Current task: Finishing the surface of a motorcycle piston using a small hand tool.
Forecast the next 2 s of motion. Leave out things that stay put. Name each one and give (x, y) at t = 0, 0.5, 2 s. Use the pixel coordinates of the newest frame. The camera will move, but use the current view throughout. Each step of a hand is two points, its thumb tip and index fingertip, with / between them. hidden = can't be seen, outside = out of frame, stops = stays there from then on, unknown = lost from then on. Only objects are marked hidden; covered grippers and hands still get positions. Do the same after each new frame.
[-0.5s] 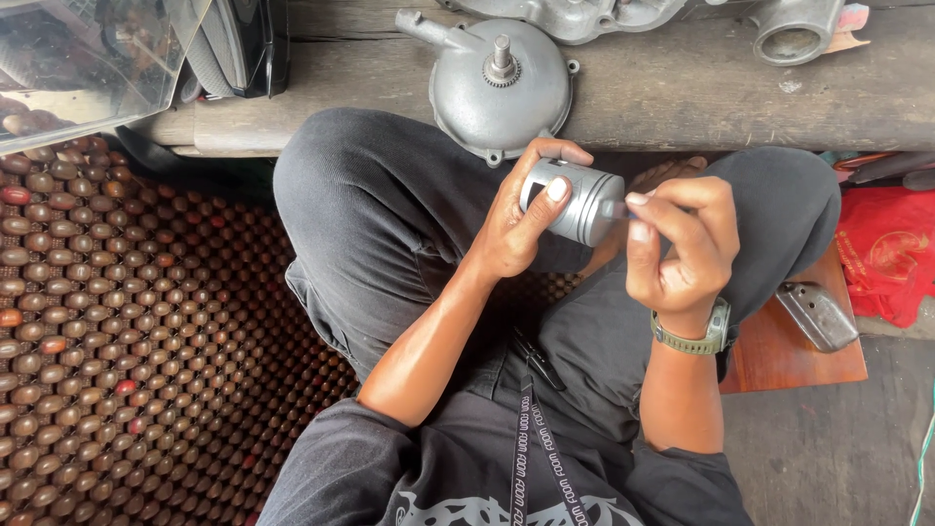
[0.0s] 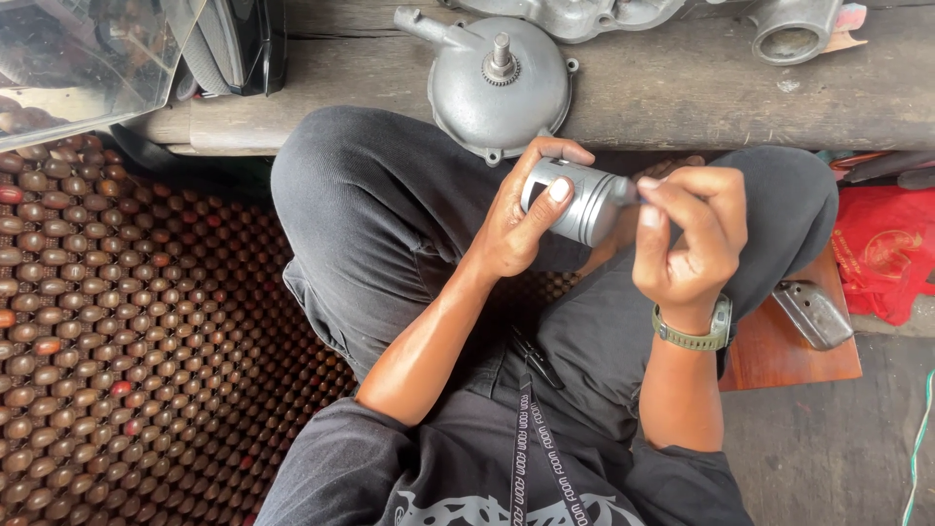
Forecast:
small gray abrasive tool: (625, 191) (613, 214) (622, 196)
right hand: (653, 197)/(635, 178) (642, 211)/(623, 196) (651, 202)/(631, 185)

